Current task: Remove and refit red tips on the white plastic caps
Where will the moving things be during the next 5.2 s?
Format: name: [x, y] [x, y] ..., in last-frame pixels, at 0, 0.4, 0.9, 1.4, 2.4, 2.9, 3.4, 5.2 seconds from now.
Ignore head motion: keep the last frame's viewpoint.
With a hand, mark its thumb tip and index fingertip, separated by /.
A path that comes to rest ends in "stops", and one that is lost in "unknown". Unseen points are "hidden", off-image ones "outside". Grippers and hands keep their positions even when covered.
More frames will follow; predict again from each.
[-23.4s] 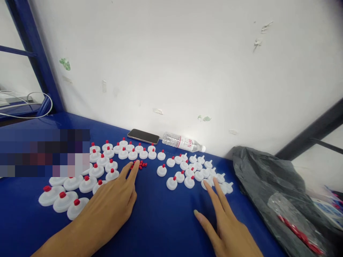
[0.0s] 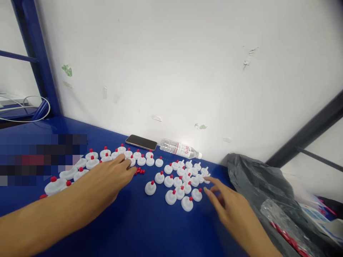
white plastic cap: [206, 178] [206, 180] [205, 178] [191, 167] [172, 200] [168, 204] [156, 209] [162, 187]
small red tip: hidden hidden hidden hidden hidden hidden [153, 195] [164, 182]
left hand: [116, 178]/[128, 180] [129, 165]/[130, 171] [132, 162]/[133, 169] [156, 158]/[163, 156] [154, 194]/[167, 196] [134, 201]/[160, 207] [152, 197]/[148, 207] [130, 166]/[130, 171]
right hand: [207, 189]/[203, 180] [197, 177]/[194, 182] [199, 175]/[195, 176] [197, 163]/[196, 169] [160, 215]/[170, 200] [161, 214]/[163, 198] [151, 221]/[152, 209] [208, 177]/[207, 177]

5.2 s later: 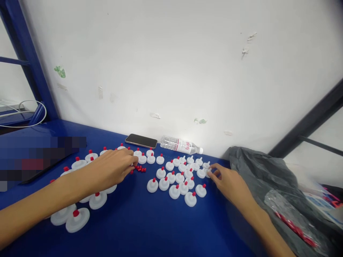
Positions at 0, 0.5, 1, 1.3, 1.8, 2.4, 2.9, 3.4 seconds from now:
white plastic cap: [208, 173] [207, 164] [181, 191] [172, 200] [170, 202] [165, 207] [190, 175] [210, 185]
small red tip: hidden hidden hidden hidden [160, 196] [173, 183] [182, 172] [213, 182]
left hand: [130, 165]/[130, 171] [130, 171]/[127, 178] [146, 172]/[143, 177] [158, 181]/[157, 187] [162, 196]/[167, 197] [148, 200]/[147, 218] [148, 167]/[143, 178] [132, 165]/[130, 170]
right hand: [210, 171]/[209, 171] [208, 163]/[207, 164] [178, 197]/[178, 188] [167, 209]/[171, 196] [163, 216]/[168, 195] [164, 214]/[162, 191] [193, 178]/[190, 168] [207, 186]/[210, 184]

